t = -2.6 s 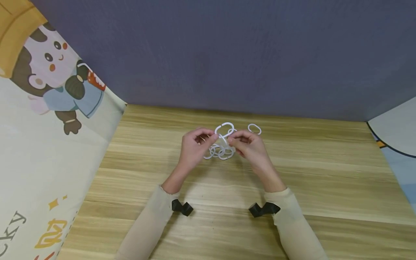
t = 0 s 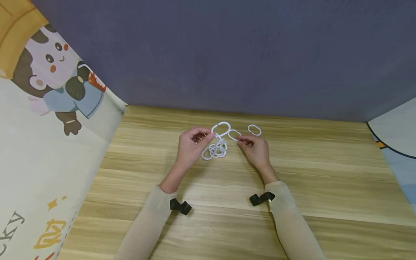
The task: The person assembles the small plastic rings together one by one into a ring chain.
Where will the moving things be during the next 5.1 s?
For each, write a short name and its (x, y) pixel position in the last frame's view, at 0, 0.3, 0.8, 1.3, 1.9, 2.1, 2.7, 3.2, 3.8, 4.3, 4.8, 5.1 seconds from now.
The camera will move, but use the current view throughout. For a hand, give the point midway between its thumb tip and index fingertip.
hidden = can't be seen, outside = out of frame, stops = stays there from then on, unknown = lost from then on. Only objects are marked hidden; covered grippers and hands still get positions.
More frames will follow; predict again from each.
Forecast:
white plastic ring: (235, 135) (235, 138) (237, 141) (239, 140) (241, 138) (243, 135) (245, 125) (240, 125) (232, 129) (229, 130) (232, 130) (233, 129)
left hand: (214, 135) (214, 135) (213, 138) (212, 137) (211, 138) (211, 138) (213, 137) (214, 138) (217, 140) stops
right hand: (240, 140) (240, 143) (241, 146) (249, 139) (251, 140) (252, 138) (256, 129) (252, 130) (244, 133) (241, 134) (243, 134) (244, 134)

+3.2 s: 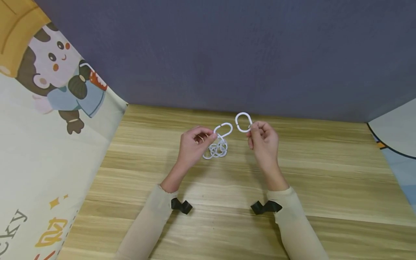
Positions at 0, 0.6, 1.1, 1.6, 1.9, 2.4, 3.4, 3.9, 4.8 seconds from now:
white plastic ring chain: (218, 144) (221, 145) (222, 146) (222, 145) (222, 145) (224, 147) (225, 151) (223, 151) (218, 151)
white plastic ring: (243, 122) (235, 126) (232, 128) (235, 127) (236, 126) (235, 127) (228, 130) (225, 130) (219, 127)
left hand: (216, 135) (220, 137) (222, 140) (222, 139) (222, 140) (225, 143) (226, 142) (221, 138) (213, 133)
right hand: (254, 127) (246, 130) (243, 132) (245, 131) (246, 131) (244, 131) (236, 136) (231, 138) (244, 132)

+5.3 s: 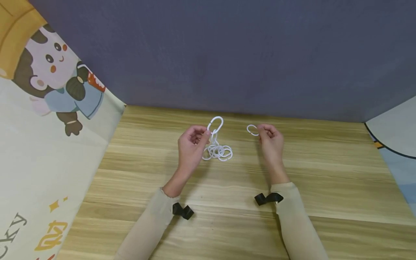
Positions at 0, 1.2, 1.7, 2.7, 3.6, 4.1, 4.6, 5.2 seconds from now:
white plastic ring: (215, 126) (221, 133) (221, 133) (222, 136) (219, 138) (222, 135) (222, 137) (224, 133)
white plastic ring: (254, 130) (254, 130) (254, 130) (256, 135) (256, 135) (254, 126) (252, 128) (243, 124)
right hand: (261, 127) (264, 132) (263, 130) (267, 134) (266, 133) (262, 129) (260, 132) (251, 132)

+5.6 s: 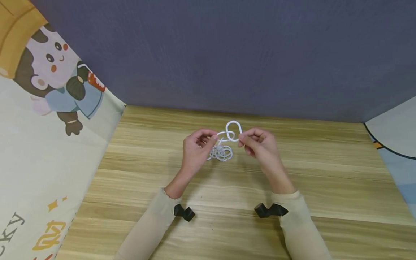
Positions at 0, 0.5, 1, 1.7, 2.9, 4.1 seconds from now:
white plastic ring: (225, 136) (228, 136) (228, 135) (230, 134) (230, 136) (255, 144)
white plastic ring: (234, 131) (235, 130) (237, 127) (241, 128) (243, 133) (266, 138)
left hand: (218, 136) (222, 135) (222, 135) (223, 136) (224, 136) (205, 151)
right hand: (242, 138) (243, 136) (244, 133) (249, 132) (251, 132) (274, 134)

